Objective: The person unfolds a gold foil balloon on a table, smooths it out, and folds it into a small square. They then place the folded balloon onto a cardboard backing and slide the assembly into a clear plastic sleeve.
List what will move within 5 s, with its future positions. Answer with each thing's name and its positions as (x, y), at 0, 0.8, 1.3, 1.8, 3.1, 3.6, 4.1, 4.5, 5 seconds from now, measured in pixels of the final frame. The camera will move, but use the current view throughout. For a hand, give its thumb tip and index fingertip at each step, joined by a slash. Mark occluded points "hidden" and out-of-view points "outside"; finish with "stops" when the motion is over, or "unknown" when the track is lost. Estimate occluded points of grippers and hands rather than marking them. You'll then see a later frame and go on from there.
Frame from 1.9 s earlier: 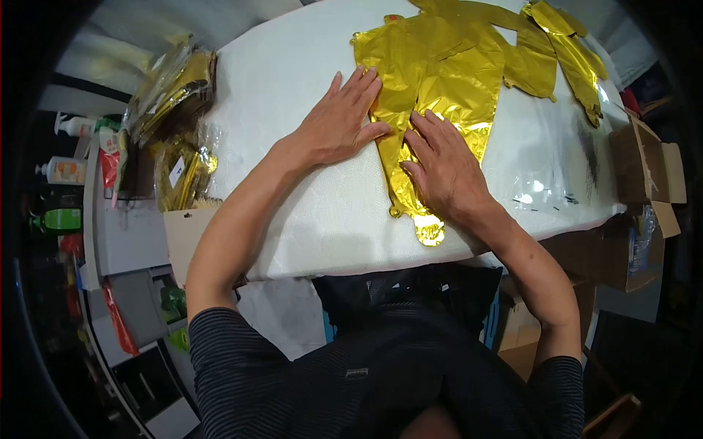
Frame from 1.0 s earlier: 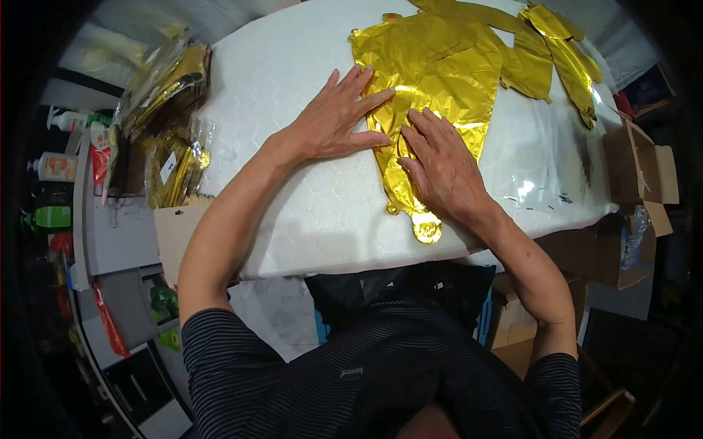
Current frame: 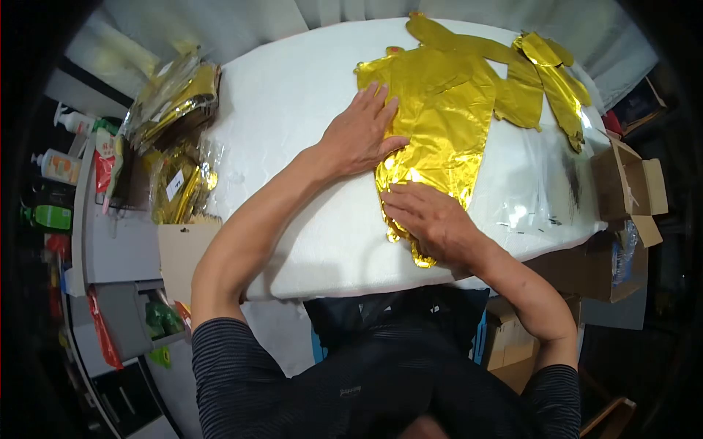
gold foil balloon: (428, 134) (435, 137) (431, 131) (417, 142) stops
right hand: (407, 224)/(389, 208) (491, 106)/(489, 115) (473, 93)/(481, 107) (413, 86)/(420, 85) (425, 71)/(408, 62) (440, 94)/(429, 74) (414, 122)/(404, 100) (409, 123)/(400, 99) (405, 123)/(399, 95)

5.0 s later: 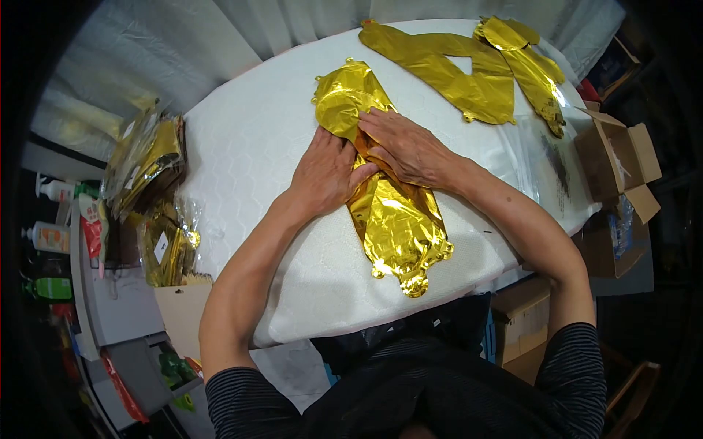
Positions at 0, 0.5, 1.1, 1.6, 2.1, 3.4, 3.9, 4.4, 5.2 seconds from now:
right hand: (371, 149)/(360, 120) (369, 154)/(359, 125) (370, 154)/(360, 123) (383, 108)/(378, 93) (365, 75)/(388, 74) (372, 99)/(385, 100) (392, 185)/(385, 142) (375, 138)/(366, 103) (453, 264)/(430, 206)

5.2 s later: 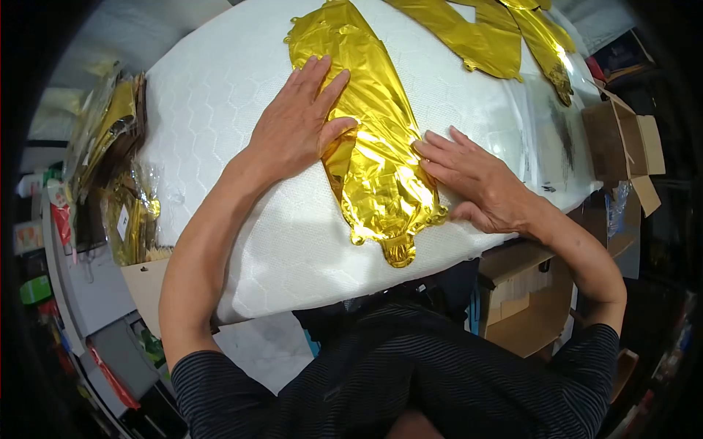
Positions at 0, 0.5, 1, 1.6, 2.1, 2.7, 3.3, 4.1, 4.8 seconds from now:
gold foil balloon: (367, 120) (367, 126) (360, 130) (358, 132) (363, 129) (368, 118) (363, 113) (360, 110) (367, 85)
left hand: (352, 121)/(342, 71) (349, 121)/(341, 73) (349, 119)/(340, 71) (351, 120)/(341, 71) (348, 119)/(343, 73) (350, 122)/(343, 73) (348, 118)/(342, 72) (323, 109)/(329, 81) (308, 118)/(329, 86)
right hand: (449, 233)/(422, 162) (450, 244)/(420, 165) (372, 247)/(326, 179) (420, 292)/(375, 219) (461, 257)/(430, 208) (448, 165)/(433, 152) (406, 121)/(382, 109) (398, 120)/(377, 110) (392, 89)/(382, 76)

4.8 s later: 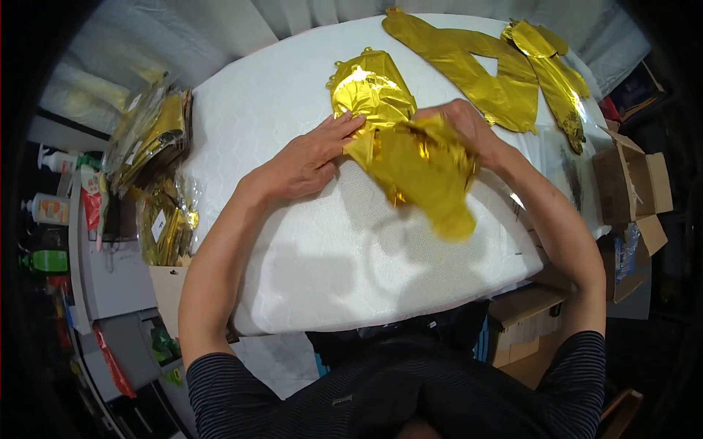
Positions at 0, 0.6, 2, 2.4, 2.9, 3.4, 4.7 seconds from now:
gold foil balloon: (398, 137) (370, 82) (373, 102) (371, 103) (376, 100) (375, 100) (384, 97)
left hand: (345, 162)/(365, 135) (350, 134)/(348, 130) (349, 136)/(331, 101) (353, 141)/(327, 85) (367, 155)/(363, 102) (392, 179)/(385, 114) (389, 179)/(392, 115)
right hand: (419, 142)/(411, 130) (385, 99)/(411, 117) (417, 134)/(423, 116) (417, 134)/(423, 115) (419, 132)/(425, 114) (417, 134)/(426, 117) (453, 135)/(423, 111)

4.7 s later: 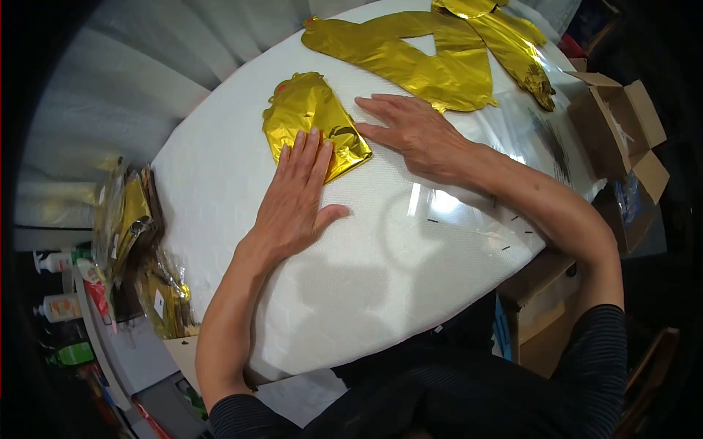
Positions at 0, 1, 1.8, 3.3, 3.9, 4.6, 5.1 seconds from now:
left hand: (346, 209)/(327, 142) (324, 172)/(327, 141) (332, 167)/(340, 129) stops
right hand: (402, 139)/(361, 125) (396, 139)/(350, 132) (393, 134)/(362, 139) (360, 99)/(336, 89) (325, 98)/(335, 99) (317, 110)/(331, 103) (312, 102)/(335, 102)

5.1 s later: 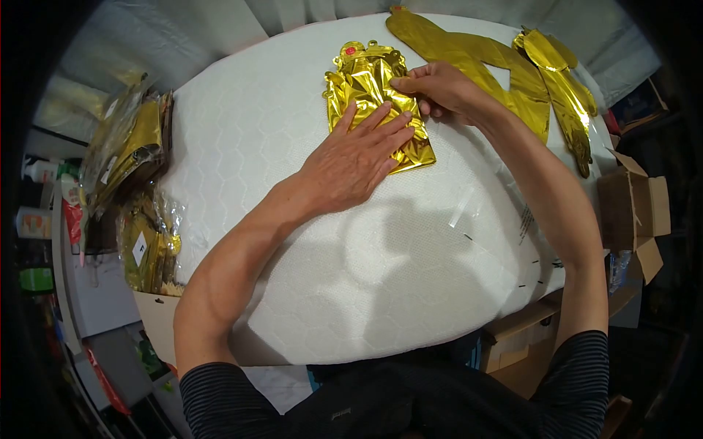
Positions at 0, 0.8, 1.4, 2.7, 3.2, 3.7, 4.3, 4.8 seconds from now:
gold foil balloon: (378, 110) (367, 115) (332, 88) (375, 319) (368, 291) (364, 287) (367, 290) (369, 281)
left hand: (393, 160)/(412, 128) (338, 103)/(327, 97) (273, 124)/(281, 110) (331, 340)/(351, 337) (342, 325)/(329, 302) (337, 315)/(302, 276) (335, 311)/(312, 278) (373, 332)/(366, 296)
right hand: (390, 87)/(413, 97) (393, 96)/(415, 105) (405, 98)/(410, 112) (433, 321)/(421, 323) (420, 302)/(436, 298) (411, 295)/(438, 299) (411, 304)/(431, 298) (413, 300)/(433, 296)

